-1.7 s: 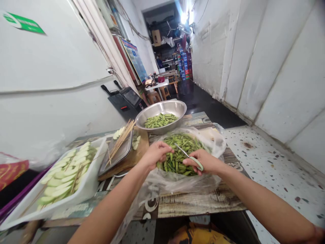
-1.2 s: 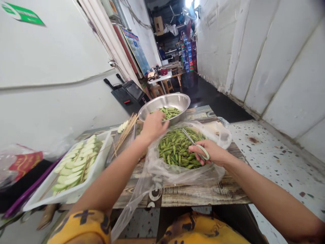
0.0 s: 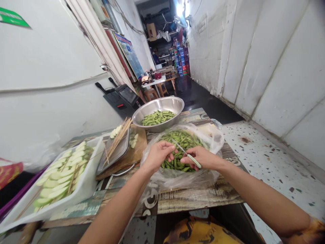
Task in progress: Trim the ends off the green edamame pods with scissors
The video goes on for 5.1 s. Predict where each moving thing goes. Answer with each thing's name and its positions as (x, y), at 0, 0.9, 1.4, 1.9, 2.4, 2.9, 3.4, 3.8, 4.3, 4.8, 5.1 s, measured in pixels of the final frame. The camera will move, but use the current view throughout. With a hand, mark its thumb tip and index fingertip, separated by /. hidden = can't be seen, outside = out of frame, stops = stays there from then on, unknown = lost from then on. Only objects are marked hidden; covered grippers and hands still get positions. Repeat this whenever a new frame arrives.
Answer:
scissors with pale green handles: (187, 155) (188, 156) (187, 158) (188, 152) (187, 155) (186, 157) (186, 155) (187, 155) (188, 155) (188, 150) (189, 148)
green edamame pod: hidden hidden hidden hidden hidden (175, 152) (173, 148) (171, 144) (176, 152) hidden hidden
left hand: (177, 147)/(175, 148) (172, 142)/(169, 143) (175, 149)/(172, 151) (161, 143)/(159, 144) (170, 151)/(166, 149) (176, 153)/(170, 155) unknown
right hand: (179, 163)/(187, 165) (179, 160)/(188, 165) (178, 164)/(192, 168) (179, 156)/(190, 162) (178, 160)/(189, 166) (178, 165)/(187, 167) (178, 161)/(189, 166) (177, 159)/(187, 165) (178, 159)/(188, 165) (180, 153)/(189, 161) (181, 152)/(188, 158)

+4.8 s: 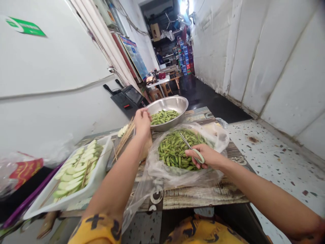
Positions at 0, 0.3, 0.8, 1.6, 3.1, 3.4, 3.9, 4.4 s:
scissors with pale green handles: (192, 149) (193, 147) (191, 152) (190, 155) (191, 151) (190, 151) (190, 151) (190, 156)
left hand: (150, 115)/(150, 111) (167, 136)/(167, 137) (169, 146)/(169, 146) (180, 147)/(179, 149) (169, 146)/(169, 147) (172, 155)/(172, 155) (173, 147)/(174, 144) unknown
right hand: (184, 152)/(193, 160) (185, 150)/(192, 157) (183, 155)/(192, 163) (182, 159)/(193, 165) (183, 153)/(190, 161) (182, 155)/(190, 161) (182, 155)/(191, 161) (181, 160)/(191, 167)

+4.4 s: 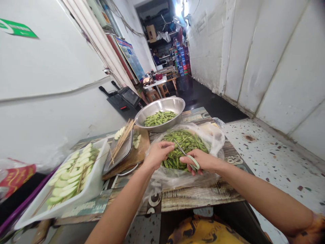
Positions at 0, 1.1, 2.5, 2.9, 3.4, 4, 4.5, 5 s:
scissors with pale green handles: (187, 157) (188, 152) (188, 150) (190, 145) (188, 151) (187, 155) (188, 152) (188, 152)
green edamame pod: hidden (174, 148) (164, 148) hidden hidden hidden hidden hidden
right hand: (178, 160)/(189, 167) (179, 156)/(187, 161) (180, 154)/(188, 160) (182, 149)/(190, 155) (180, 155)/(189, 161) (179, 161)/(189, 164) (179, 157)/(189, 162) (180, 156)/(187, 161)

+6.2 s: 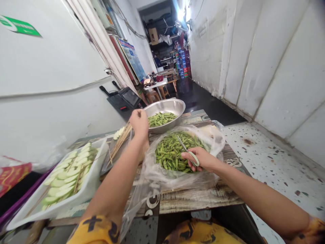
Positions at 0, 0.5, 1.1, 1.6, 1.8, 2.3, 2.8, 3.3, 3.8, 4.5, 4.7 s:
scissors with pale green handles: (188, 152) (198, 141) (191, 150) (192, 146) (189, 153) (187, 154) (187, 156) (187, 157) (188, 157) (190, 149) (191, 147)
green edamame pod: hidden hidden hidden hidden hidden (175, 148) (171, 146) (174, 148) (176, 153) (166, 140) hidden
right hand: (180, 155)/(186, 162) (191, 136)/(190, 142) (182, 147)/(183, 156) (184, 144)/(184, 152) (180, 153)/(183, 160) (179, 158)/(188, 164) (179, 159)/(189, 165) (179, 158)/(183, 164) (178, 158)/(184, 166) (182, 148)/(183, 156) (184, 145)/(184, 153)

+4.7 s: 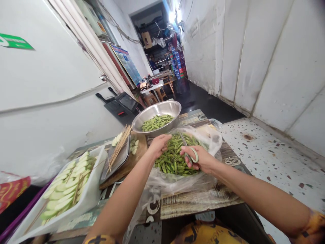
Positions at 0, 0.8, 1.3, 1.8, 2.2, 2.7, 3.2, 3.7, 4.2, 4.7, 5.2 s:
scissors with pale green handles: (188, 148) (186, 152) (186, 154) (185, 154) (185, 157) (186, 153) (192, 144) (188, 150) (187, 151) stops
green edamame pod: hidden hidden (175, 149) (169, 147) (171, 150) (164, 152) hidden hidden hidden hidden hidden
green edamame pod: hidden hidden hidden hidden hidden hidden hidden hidden (172, 144) (172, 154) (169, 148)
left hand: (171, 136)/(170, 138) (174, 143)/(172, 143) (177, 148)/(175, 149) (173, 147)/(169, 147) (175, 148)/(171, 149) (167, 146)/(167, 145) (181, 142)/(180, 141) (176, 139)/(174, 143) (176, 140)/(174, 146) (177, 147)/(173, 153) (170, 147)/(166, 149)
right hand: (180, 146)/(181, 154) (178, 150)/(179, 159) (177, 154)/(179, 161) (177, 155)/(180, 163) (176, 156)/(179, 165) (178, 154)/(182, 162) (185, 142)/(184, 149) (181, 147)/(182, 156) (179, 150)/(181, 159) (178, 153)/(182, 162) (178, 152)/(181, 162)

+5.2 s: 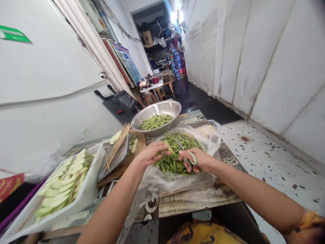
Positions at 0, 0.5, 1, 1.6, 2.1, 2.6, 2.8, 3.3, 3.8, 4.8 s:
scissors with pale green handles: (186, 152) (184, 153) (185, 152) (186, 156) (189, 146) (187, 149) (186, 154) (184, 156) (184, 153) (186, 149)
green edamame pod: hidden hidden hidden hidden hidden hidden (171, 146) (174, 152) (169, 148) (160, 151)
right hand: (177, 152)/(180, 161) (177, 153)/(179, 163) (178, 153)/(178, 162) (176, 157)/(181, 166) (182, 144)/(183, 152) (179, 149)/(181, 157) (177, 155)/(182, 163) (175, 161)/(184, 166) (176, 156)/(179, 163) (178, 151)/(181, 158)

